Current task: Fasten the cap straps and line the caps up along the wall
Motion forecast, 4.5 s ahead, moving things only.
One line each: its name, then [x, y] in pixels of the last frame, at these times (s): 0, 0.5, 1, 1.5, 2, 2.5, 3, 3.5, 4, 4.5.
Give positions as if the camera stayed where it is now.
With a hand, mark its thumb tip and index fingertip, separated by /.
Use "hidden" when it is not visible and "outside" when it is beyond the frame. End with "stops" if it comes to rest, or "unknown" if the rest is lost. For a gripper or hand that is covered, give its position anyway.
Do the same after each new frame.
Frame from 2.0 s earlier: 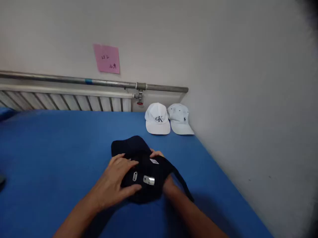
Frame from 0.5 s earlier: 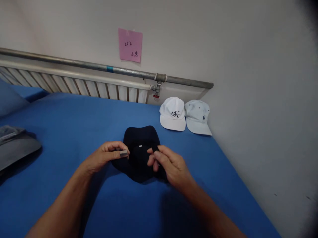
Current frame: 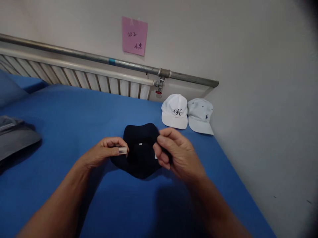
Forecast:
left hand: [127, 150]/[127, 151] [131, 153]/[129, 151] [132, 152]/[131, 151] [132, 151]/[132, 151] [135, 151]/[135, 150] [134, 150]/[135, 148] [131, 152]/[132, 148] [133, 158]/[132, 156] stops
right hand: [155, 138]/[156, 139] [137, 155]/[138, 159] [137, 156]/[138, 159] [138, 155]/[139, 159] [138, 155]/[138, 158] [142, 160]/[140, 152] [143, 161]/[141, 153] [145, 159]/[140, 157] [143, 161]/[139, 157] [140, 160]/[137, 157]

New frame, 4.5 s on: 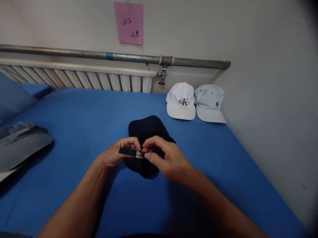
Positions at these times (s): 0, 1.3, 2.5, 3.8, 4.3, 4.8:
navy baseball cap: [148, 144] [148, 143] [146, 144] [146, 157] stops
left hand: [141, 155]/[138, 152] [133, 153]/[127, 156] [132, 152]/[137, 147] [139, 170]/[143, 170] [140, 165]/[143, 164] [134, 155]/[145, 146]
right hand: [146, 155]/[143, 152] [142, 158]/[141, 158] [143, 152]/[150, 157] [155, 166]/[150, 160] [147, 161]/[140, 156] [147, 160]/[136, 157]

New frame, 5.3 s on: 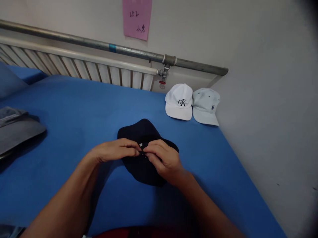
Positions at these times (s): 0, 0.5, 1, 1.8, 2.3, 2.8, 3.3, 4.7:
left hand: [138, 153]/[141, 155] [143, 153]/[138, 148] [144, 149]/[138, 145] [147, 149]/[140, 146] [146, 147]/[138, 144] [145, 148]/[137, 144] [144, 149]/[138, 147] [148, 153]/[148, 155]
right hand: [149, 152]/[142, 152] [152, 147]/[149, 148] [153, 152]/[152, 156] [148, 154]/[150, 159] [152, 151]/[151, 149] [149, 151]/[150, 148] [148, 154]/[147, 149] [163, 157]/[161, 157]

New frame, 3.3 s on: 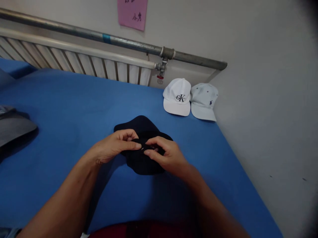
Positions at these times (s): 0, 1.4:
navy baseball cap: [143, 144] [149, 150]
left hand: [142, 146]/[136, 144] [146, 150]/[146, 152]
right hand: [146, 151]/[145, 146] [162, 154]/[160, 154]

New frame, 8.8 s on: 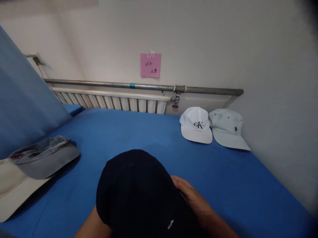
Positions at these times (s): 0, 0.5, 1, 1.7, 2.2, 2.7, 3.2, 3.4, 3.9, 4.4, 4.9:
navy baseball cap: [142, 198] [145, 196] [171, 182] [194, 161] [183, 143] [186, 121] [185, 116] [183, 118] [181, 119] [182, 119] [174, 121]
right hand: [169, 176]/[166, 185] [172, 174]/[168, 178] [183, 164]/[177, 164] [200, 157]/[191, 154] [202, 156]/[197, 157] [201, 157]/[197, 159] [198, 156]/[194, 159] [197, 156]/[193, 159] [195, 159]/[191, 160] [192, 159]/[189, 160] [187, 159]/[185, 159]

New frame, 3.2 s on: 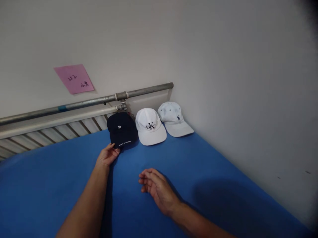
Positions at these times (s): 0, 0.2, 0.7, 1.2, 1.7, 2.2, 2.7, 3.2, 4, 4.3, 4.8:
navy baseball cap: [122, 130] [122, 132] [122, 133] [121, 134] [110, 141] stops
left hand: [116, 145]/[113, 141] [114, 147]/[111, 144] [115, 146]/[114, 146] [116, 149]/[114, 148] [42, 215]/[38, 212] outside [34, 223]/[28, 221] [76, 189]/[67, 177] outside outside outside
right hand: [145, 171]/[144, 175] [144, 172]/[143, 176] [142, 177]/[142, 177] [141, 178]/[140, 179] [134, 182]/[137, 180] [129, 196]/[134, 189] [133, 201]/[134, 187] [127, 220]/[124, 193] [123, 226]/[113, 230] [134, 200]/[134, 207] [142, 196]/[141, 195]

